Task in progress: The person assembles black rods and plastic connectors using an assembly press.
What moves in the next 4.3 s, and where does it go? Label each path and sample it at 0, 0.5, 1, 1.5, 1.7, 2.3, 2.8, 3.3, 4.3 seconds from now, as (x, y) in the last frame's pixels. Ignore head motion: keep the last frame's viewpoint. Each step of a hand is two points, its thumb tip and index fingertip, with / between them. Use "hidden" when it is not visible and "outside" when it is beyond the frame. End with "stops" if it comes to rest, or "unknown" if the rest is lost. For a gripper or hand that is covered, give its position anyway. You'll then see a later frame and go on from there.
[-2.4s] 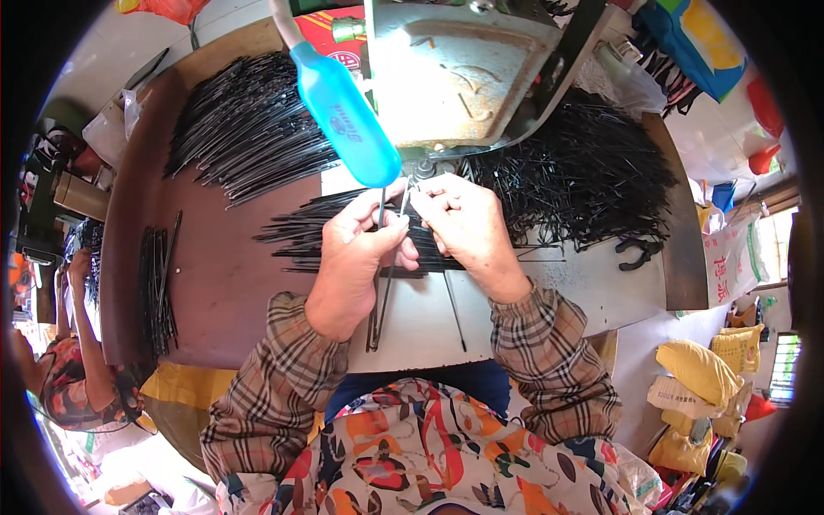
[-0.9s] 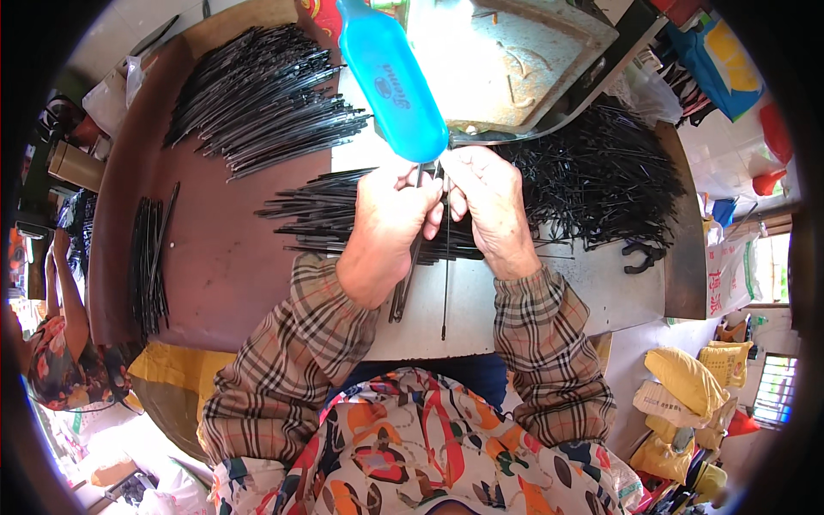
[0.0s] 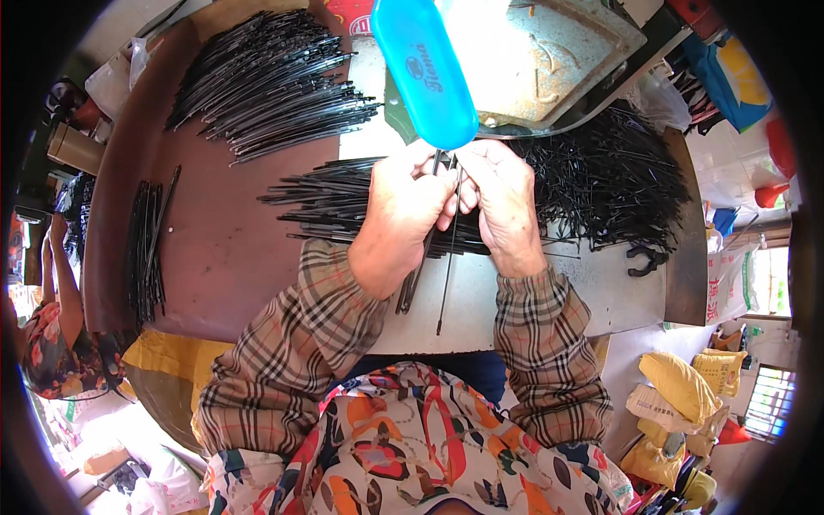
folded black rib assembly: (421, 234) (417, 236) (411, 227) (416, 217) (422, 214) (424, 217) (416, 217) (390, 232) (149, 239)
thin black wire rod: (452, 250) (456, 251) (463, 253) (432, 243) (436, 239) (449, 244) (439, 246) (413, 261) hidden
left hand: (464, 179)/(461, 140) (453, 178)/(466, 167) (429, 231)/(437, 215) (430, 216)/(446, 205) (437, 213)/(450, 198) (442, 207)/(456, 202) (432, 215)/(439, 220) (402, 241)/(407, 246) (161, 253)/(150, 233)
right hand: (466, 148)/(454, 157) (465, 144)/(459, 159) (468, 144)/(463, 160) (457, 151)/(451, 157) (461, 149)/(455, 154) (461, 143)/(456, 158) (464, 158)/(457, 169) (430, 175)/(427, 185) (437, 216)/(436, 209)

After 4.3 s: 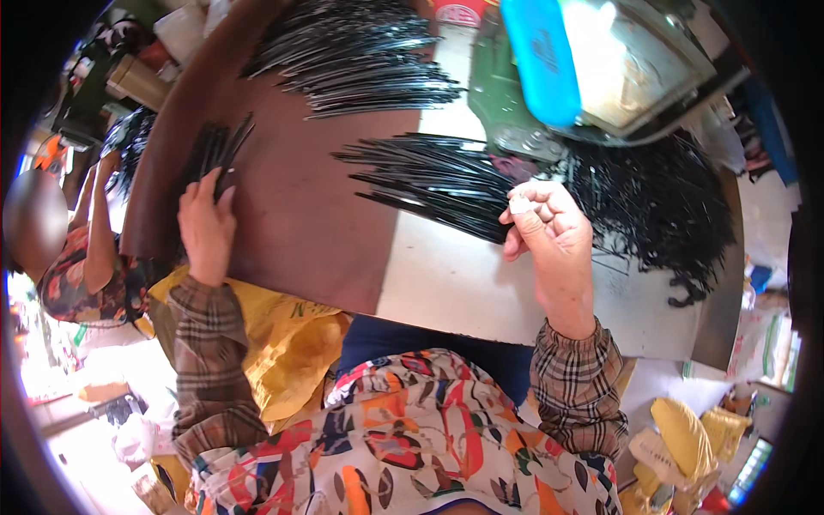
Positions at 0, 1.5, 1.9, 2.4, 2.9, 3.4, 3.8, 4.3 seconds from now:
short black rod: hidden (489, 259) (488, 284) (499, 274) (511, 264) (525, 266) (535, 253) (485, 207)
short black rod: hidden hidden (491, 292) (503, 285) (514, 278) (518, 265) stops
left hand: (222, 190)/(215, 168) (451, 254)/(472, 232) (457, 288)/(492, 263) (456, 267)/(476, 237) (462, 297)/(480, 279) (497, 282)/(509, 271) (498, 271)/(501, 262) (491, 205)/(500, 209)
right hand: (515, 206)/(513, 199) (530, 285)/(539, 280) (493, 302)/(498, 284) (620, 283)/(623, 261) (539, 312)/(533, 289) (600, 301)/(605, 289) (614, 280)/(620, 274) (638, 251)/(647, 238)

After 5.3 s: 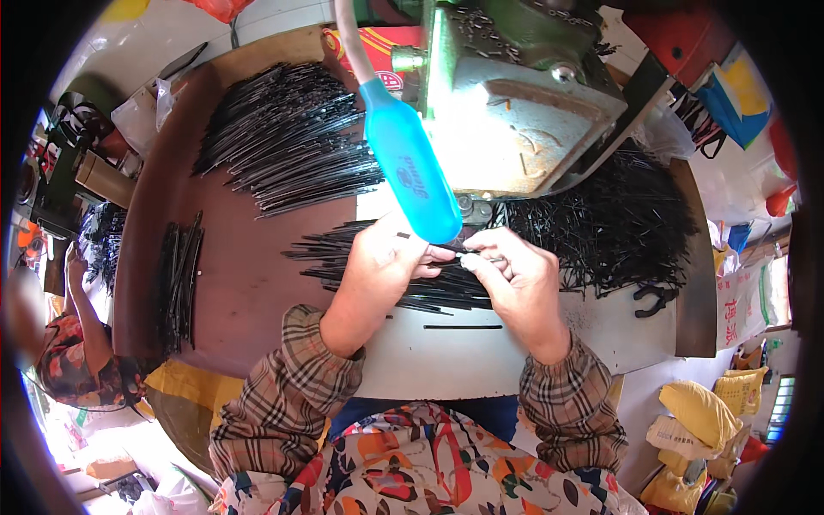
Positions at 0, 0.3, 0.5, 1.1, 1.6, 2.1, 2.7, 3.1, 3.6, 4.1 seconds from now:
short black rod: (431, 245) (440, 254) (443, 257) (445, 235) hidden hidden hidden hidden hidden (493, 249)
left hand: (426, 229)/(433, 231) (441, 241)/(443, 249) (433, 234)/(441, 235) (447, 245)/(450, 237) (434, 236)/(426, 235) (436, 237)/(430, 233) (435, 219)/(438, 205) (429, 233)/(447, 217) (438, 217)/(451, 204) (452, 226)/(457, 223)
right hand: (472, 260)/(477, 251) (477, 275)/(475, 262) (463, 282)/(462, 265) (460, 258)/(460, 257) (475, 242)/(472, 236) (471, 243)/(469, 239) (476, 218)/(474, 217) (480, 219)/(478, 218) (481, 217)/(478, 216) (500, 278)/(504, 226)

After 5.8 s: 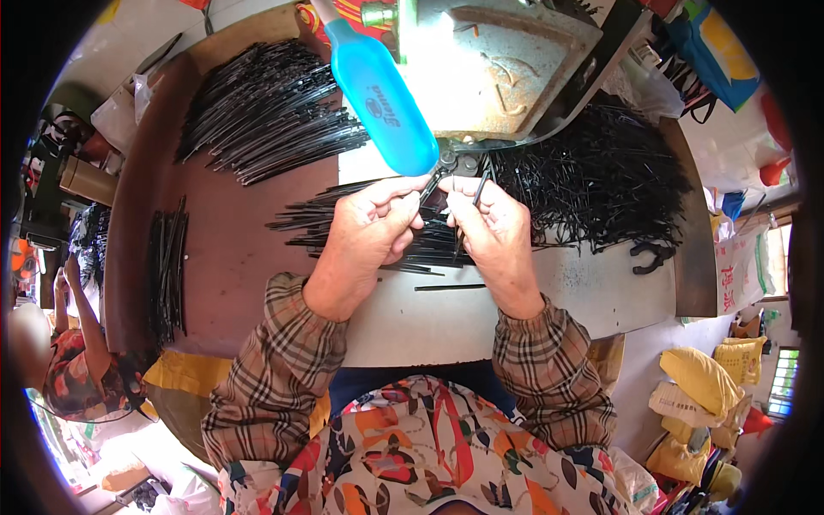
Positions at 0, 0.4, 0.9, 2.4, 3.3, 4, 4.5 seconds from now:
short black rod: (478, 193) (477, 193) (481, 182) (479, 180) (497, 176) (494, 174) (501, 159)
folded black rib assembly: (422, 197) (423, 197) (427, 186) (423, 173) (437, 178) (433, 177) (429, 173)
left hand: (417, 203)/(428, 183) (418, 203)/(428, 184) (430, 196)/(434, 170) (419, 206)/(439, 161) (412, 185)/(406, 193) (422, 177)/(416, 170) (421, 162)/(420, 167)
right hand: (455, 199)/(445, 188) (452, 199)/(441, 190) (458, 186)/(444, 181) (461, 173)/(453, 183) (488, 165)/(484, 166) (486, 166)/(483, 165) (499, 150)/(494, 148)

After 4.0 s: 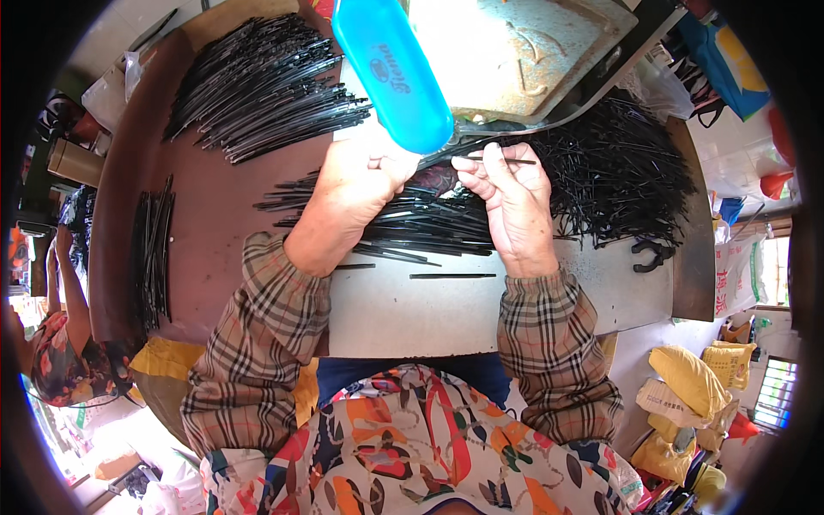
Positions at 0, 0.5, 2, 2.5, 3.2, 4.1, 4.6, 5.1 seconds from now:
short black rod: (500, 160) (507, 144) (500, 140) hidden hidden hidden hidden hidden
folded black rib assembly: (435, 158) (431, 154) (415, 145) (411, 184) (404, 262) (399, 238) (408, 247) (409, 246)
thin black wire rod: hidden hidden hidden hidden hidden (490, 258) (449, 256) (448, 256)
left hand: (424, 158)/(417, 150) (423, 142)/(422, 147) (413, 128)/(410, 141) (402, 192)/(402, 194) (388, 216)/(414, 232) (424, 186)/(421, 159) (435, 188)/(441, 166) (440, 187)/(446, 165)
right hand: (491, 150)/(487, 149) (505, 135)/(500, 133) (496, 129)/(492, 131) (510, 190)/(506, 174) (640, 191)/(640, 179) (453, 172)/(452, 166) (449, 171)/(443, 176) (452, 174)/(446, 177)

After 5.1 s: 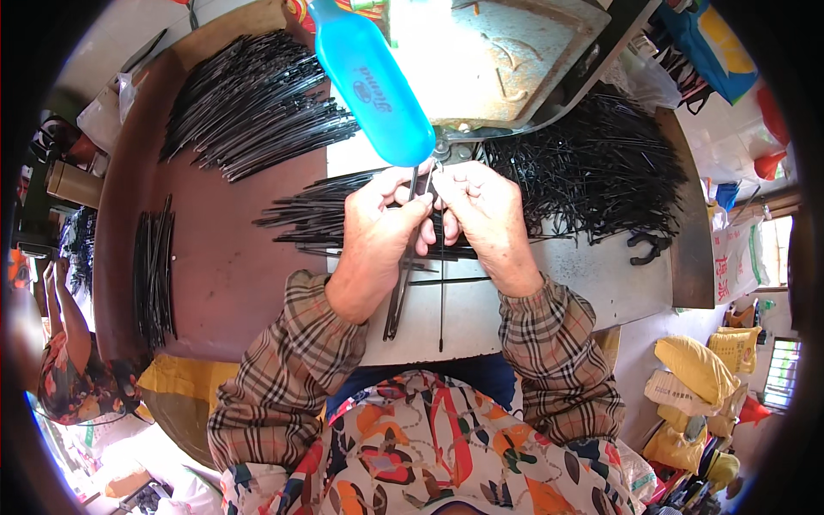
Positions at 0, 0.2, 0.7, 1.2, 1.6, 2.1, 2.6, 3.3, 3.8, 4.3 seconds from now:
folded black rib assembly: (404, 255) (404, 253) (408, 253) (412, 243) (411, 246) (409, 248) (407, 241) (413, 229) (415, 229) (409, 233)
thin black wire rod: (443, 263) (442, 262) (442, 263) (447, 253) (445, 254) (444, 259) (443, 260) (430, 247) (439, 250) (447, 256)
left hand: (430, 195)/(436, 173) (429, 197)/(435, 172) (439, 200)/(437, 171) (446, 177)/(441, 150) (441, 177)/(440, 180) (443, 174)/(444, 153) (418, 245)/(427, 233) (424, 224)/(434, 210) (426, 225)/(440, 217) (425, 230)/(432, 229)
right hand: (442, 181)/(437, 185) (441, 180)/(436, 184) (440, 180)/(436, 188) (448, 154)/(439, 161) (449, 156)/(438, 165) (448, 151)/(444, 164) (447, 152)/(443, 166) (442, 164)/(435, 168) (443, 160)/(436, 172) (454, 165)/(447, 172)

